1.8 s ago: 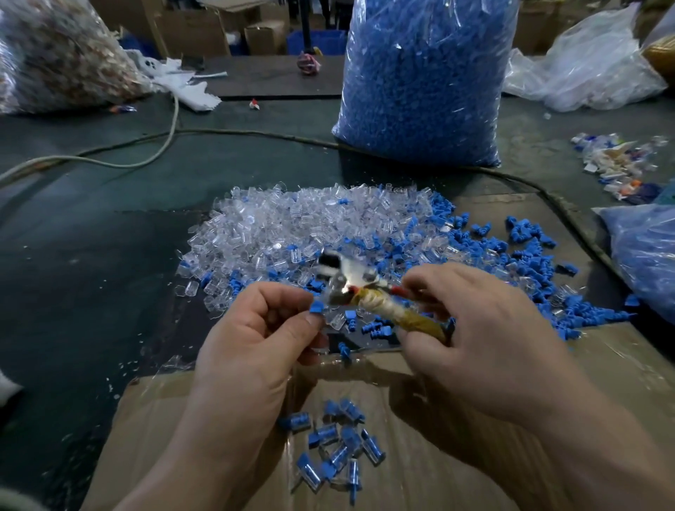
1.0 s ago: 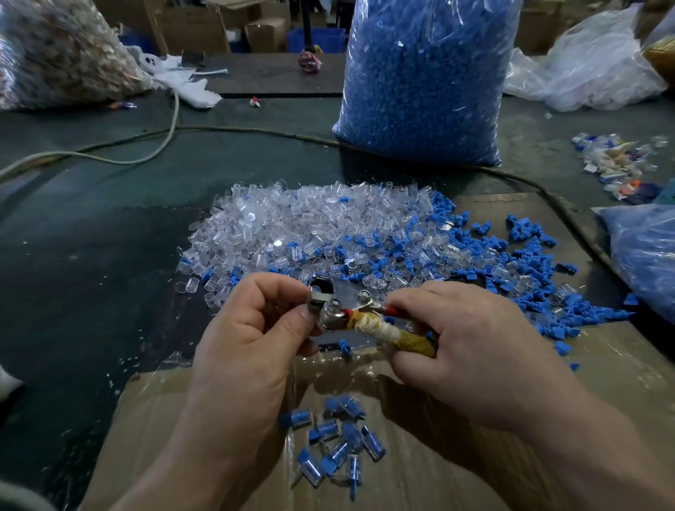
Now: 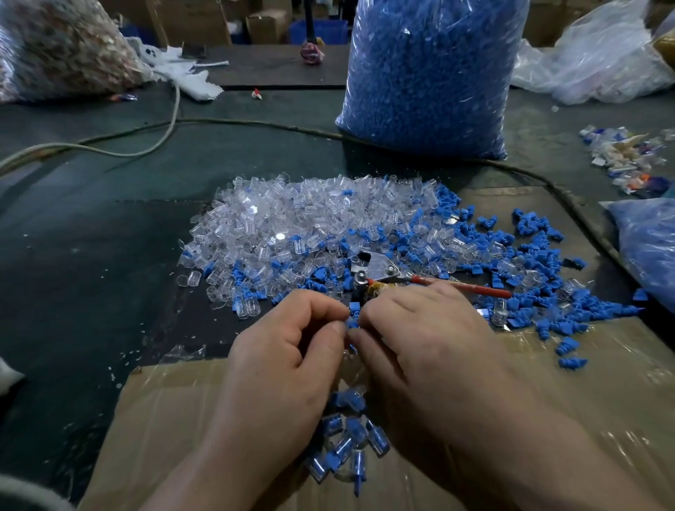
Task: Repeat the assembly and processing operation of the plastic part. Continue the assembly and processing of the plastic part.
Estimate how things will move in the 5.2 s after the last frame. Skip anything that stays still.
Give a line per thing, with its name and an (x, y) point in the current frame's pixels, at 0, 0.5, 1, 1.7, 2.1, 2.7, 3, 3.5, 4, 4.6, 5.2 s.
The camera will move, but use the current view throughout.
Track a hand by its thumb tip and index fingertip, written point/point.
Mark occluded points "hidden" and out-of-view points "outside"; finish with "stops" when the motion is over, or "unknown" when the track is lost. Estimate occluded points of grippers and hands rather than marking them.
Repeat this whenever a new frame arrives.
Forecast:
pliers with red and taped yellow handles: (394, 279) (394, 279) (394, 279) (394, 279) (394, 279) (394, 279) (394, 279) (394, 279) (394, 279) (390, 290) (378, 303)
small blue and clear plastic part: (350, 322) (349, 331) (357, 363) (366, 401) stops
small blue and clear plastic part: hidden hidden hidden (355, 341) (348, 334) (340, 318) (341, 318) (349, 325) (349, 324) (328, 308) (316, 304)
left hand: (343, 320)/(355, 318) (354, 303)/(340, 335) (348, 368)/(322, 367) (356, 344)/(369, 328) (344, 343)/(347, 337) (334, 324)/(339, 310) (339, 327)/(341, 308) (344, 333)/(339, 309) (349, 332)/(347, 313) (323, 316)/(325, 304) (316, 313)/(316, 296)
right hand: (349, 325)/(362, 338) (339, 334)/(362, 367) (331, 343)/(337, 336) (364, 348)/(359, 341) (339, 329)/(339, 334) (344, 322)/(324, 304) (344, 325)/(334, 318) (347, 341)/(327, 320) (352, 330)/(329, 304) (404, 318)/(408, 263) (397, 358)/(372, 286)

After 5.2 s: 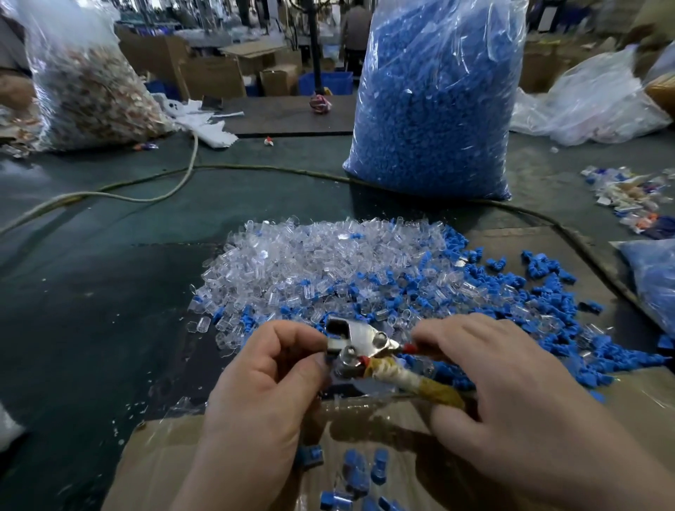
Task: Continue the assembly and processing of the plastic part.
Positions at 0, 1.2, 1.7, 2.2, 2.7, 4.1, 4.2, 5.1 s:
pliers with red and taped yellow handles: (392, 361) (404, 351) (387, 334) (387, 334) (387, 334) (387, 366) stops
small blue and clear plastic part: (328, 356) (333, 348) (354, 370) (353, 378) (352, 385) (323, 344) stops
left hand: (328, 366)/(327, 348) (326, 356)/(332, 344) (349, 372)/(349, 354) (345, 357)/(341, 373) (348, 343)/(349, 404) (322, 355)/(325, 343) (318, 353)/(325, 344) (313, 353)/(322, 341)
right hand: (413, 419)/(385, 337) (427, 406)/(403, 331) (373, 374)/(381, 354) (368, 375)/(367, 385) (347, 386)/(359, 409) (409, 409)/(385, 346) (408, 414)/(383, 344) (413, 422)/(382, 343)

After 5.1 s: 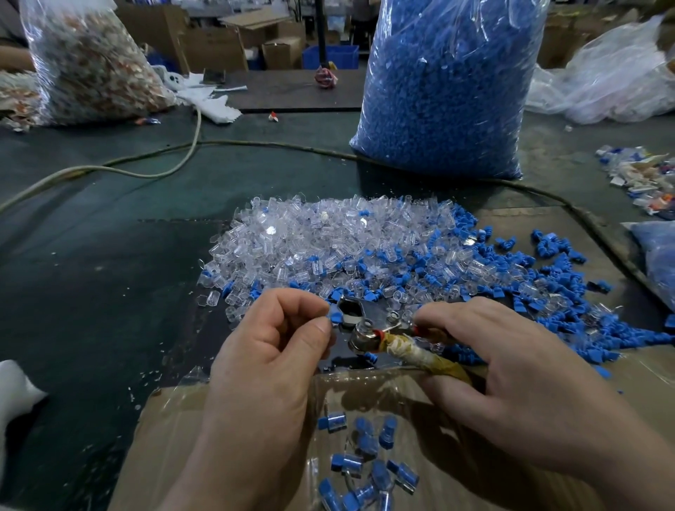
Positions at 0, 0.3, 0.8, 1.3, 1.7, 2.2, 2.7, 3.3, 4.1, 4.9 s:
pliers with red and taped yellow handles: (401, 340) (404, 343) (403, 346) (406, 325) (421, 310) stops
small blue and clear plastic part: (335, 317) (340, 319) (342, 318) (349, 337) (374, 351) (372, 355) (358, 394) (343, 436) stops
small blue and clear plastic part: hidden hidden hidden hidden hidden hidden hidden hidden (405, 330) (374, 339)
left hand: (324, 327)/(334, 314) (333, 331)/(343, 321) (330, 327)/(349, 320) (340, 338)/(351, 333) (367, 347)/(371, 339) (370, 334)/(358, 359) (410, 413)/(382, 406) (341, 356)/(346, 344) (352, 347)/(345, 312) (366, 362)/(366, 336)
right hand: (425, 392)/(393, 318) (426, 395)/(393, 317) (415, 390)/(395, 334) (415, 359)/(414, 306) (378, 348)/(390, 347) (364, 361)/(375, 384) (369, 364)/(367, 325) (371, 377)/(382, 377) (403, 335)/(392, 341) (379, 340)/(375, 339)

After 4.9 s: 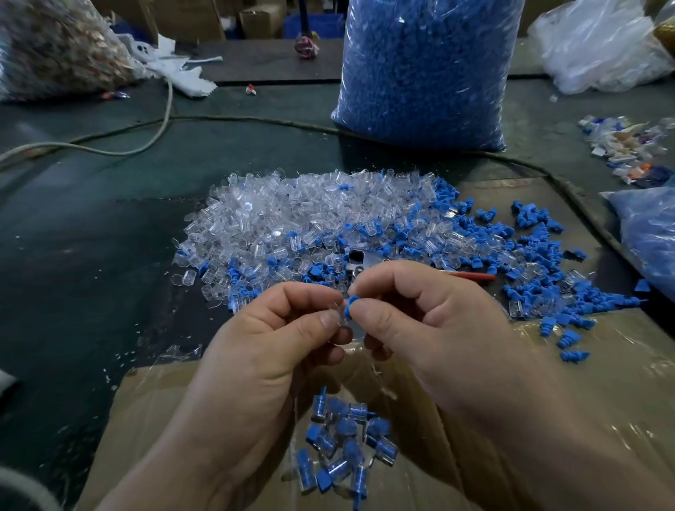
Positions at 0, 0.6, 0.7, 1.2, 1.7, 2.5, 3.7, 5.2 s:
pliers with red and taped yellow handles: (366, 262) (366, 262) (366, 262) (395, 284) (401, 253) (367, 305) (369, 272) (369, 272)
small blue and clear plastic part: (347, 308) (343, 319) (343, 319) (335, 319) (320, 299) (308, 289) (341, 323) (324, 394)
left hand: (340, 330)/(340, 306) (350, 331)/(346, 310) (344, 328)/(346, 305) (334, 333)/(337, 320) (324, 315)/(316, 300) (311, 305)/(303, 288) (329, 302)/(335, 331) unknown
right hand: (352, 309)/(347, 307) (351, 319)/(336, 323) (352, 318)/(339, 323) (387, 312)/(410, 244) (411, 290)/(411, 252) (385, 339)/(358, 277) (345, 317)/(353, 334) unknown

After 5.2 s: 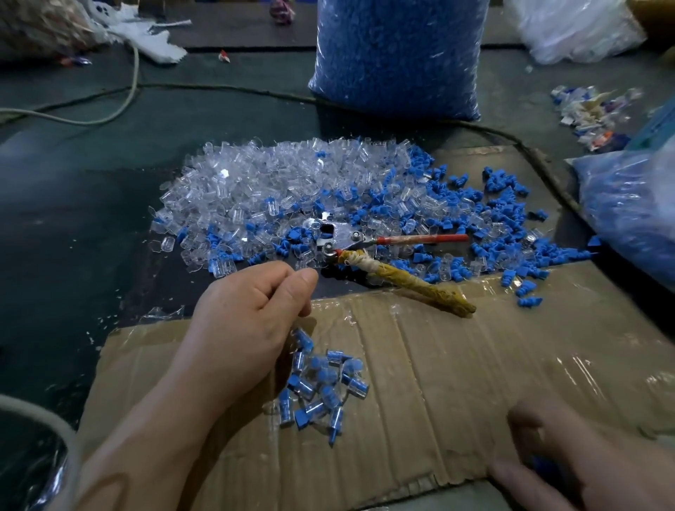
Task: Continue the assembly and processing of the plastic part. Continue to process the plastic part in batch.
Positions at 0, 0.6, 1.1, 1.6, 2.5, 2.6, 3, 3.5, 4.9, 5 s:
pliers with red and taped yellow handles: (380, 258) (380, 258) (380, 258) (380, 258) (380, 258) (380, 258) (380, 258) (370, 263) (357, 270) (356, 270)
small blue and clear plastic part: hidden hidden hidden (347, 261) (322, 272) (319, 272) (322, 272) (307, 271) (289, 252) (290, 253)

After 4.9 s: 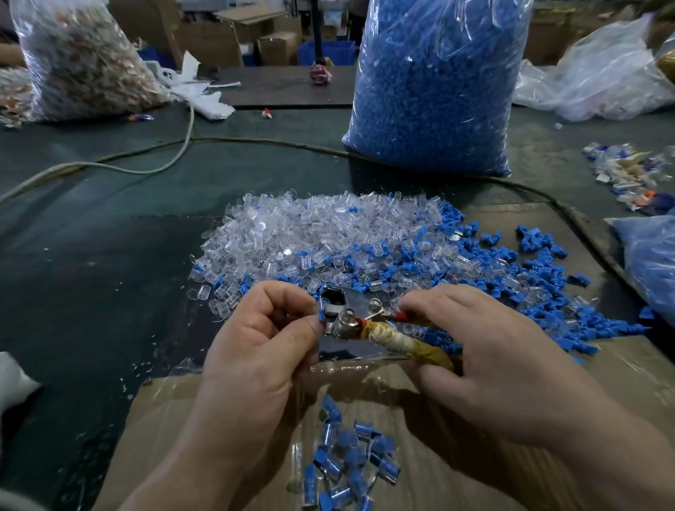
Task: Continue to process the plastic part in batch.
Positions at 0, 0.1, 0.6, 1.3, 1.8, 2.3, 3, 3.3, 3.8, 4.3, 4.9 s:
pliers with red and taped yellow handles: (386, 330) (386, 331) (389, 330) (399, 306) (403, 302) stops
small blue and clear plastic part: (321, 312) (321, 313) (323, 309) (351, 347) (362, 343) (380, 369) (356, 403) stops
small blue and clear plastic part: hidden hidden hidden hidden hidden hidden hidden hidden (317, 331) (336, 338) (364, 342)
left hand: (317, 328)/(314, 310) (318, 328)/(315, 312) (322, 322)/(318, 312) (345, 342)/(346, 331) (359, 342)/(363, 335) (381, 348)/(370, 366) (359, 356)/(345, 351) (322, 340)/(330, 315) (321, 331)/(330, 318) (331, 331)/(343, 335) (360, 346)/(366, 330)
right hand: (412, 373)/(383, 302) (411, 375)/(379, 306) (408, 369)/(390, 321) (397, 332)/(409, 285) (366, 344)/(380, 360) (380, 362)/(396, 399) (343, 365)/(343, 329) (366, 357)/(351, 347) (357, 342)/(381, 347) (382, 359)/(376, 355) (371, 356)/(361, 349)

